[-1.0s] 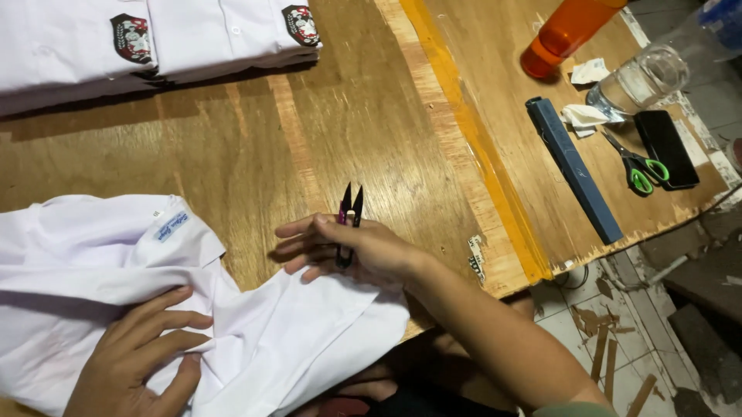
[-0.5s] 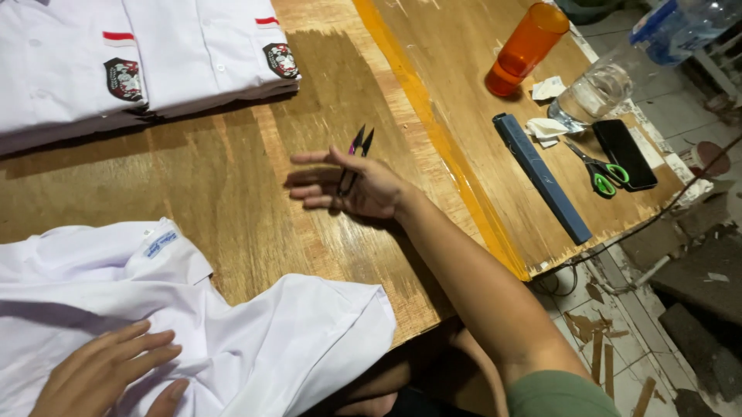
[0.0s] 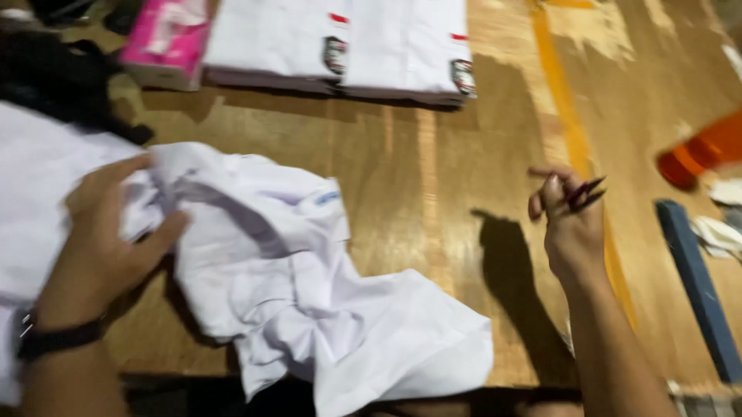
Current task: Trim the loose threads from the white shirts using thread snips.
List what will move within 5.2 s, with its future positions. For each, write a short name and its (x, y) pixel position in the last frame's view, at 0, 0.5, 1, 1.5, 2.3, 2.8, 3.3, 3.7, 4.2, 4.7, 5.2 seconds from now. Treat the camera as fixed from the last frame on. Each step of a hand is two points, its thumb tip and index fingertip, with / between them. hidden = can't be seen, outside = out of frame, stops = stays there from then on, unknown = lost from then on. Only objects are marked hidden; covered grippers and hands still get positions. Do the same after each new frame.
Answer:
pink and black thread snips: (577, 198) (340, 243) (427, 280) (360, 372) (337, 405) (410, 248) (443, 224) (444, 236) (446, 249) (434, 253) (464, 192)
white shirt with blue collar label: (304, 278) (280, 268) (305, 257) (295, 262) (293, 273) (311, 280) (339, 251) (332, 235) (327, 225) (326, 228) (316, 226)
left hand: (182, 217)/(149, 163) (221, 203)/(215, 183) (211, 190)/(234, 205) (271, 235)/(209, 226) (266, 296)/(280, 287) (262, 289)/(231, 249) (395, 275)/(379, 189) (385, 222)/(366, 218) (384, 219)/(359, 212) (384, 218)/(356, 211) (371, 202)/(340, 204)
right hand: (551, 177)/(536, 174) (324, 247)/(322, 214) (408, 217)/(412, 211) (323, 359)/(320, 344) (307, 352)/(298, 342) (369, 252)/(373, 203) (411, 227)/(414, 210) (403, 230)/(419, 212) (385, 225)/(402, 210) (403, 215)/(409, 219) (481, 202)/(459, 188)

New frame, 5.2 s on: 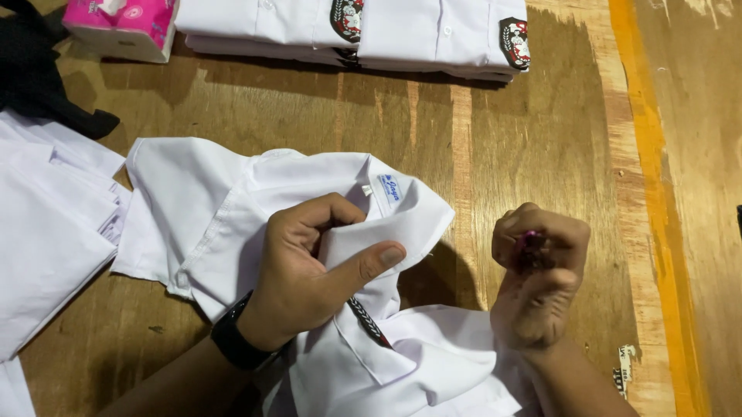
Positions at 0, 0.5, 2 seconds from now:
pink and black thread snips: (532, 249) (457, 254) (491, 250)
right hand: (565, 279)/(521, 235) (450, 264)/(447, 237) (485, 269)/(465, 234)

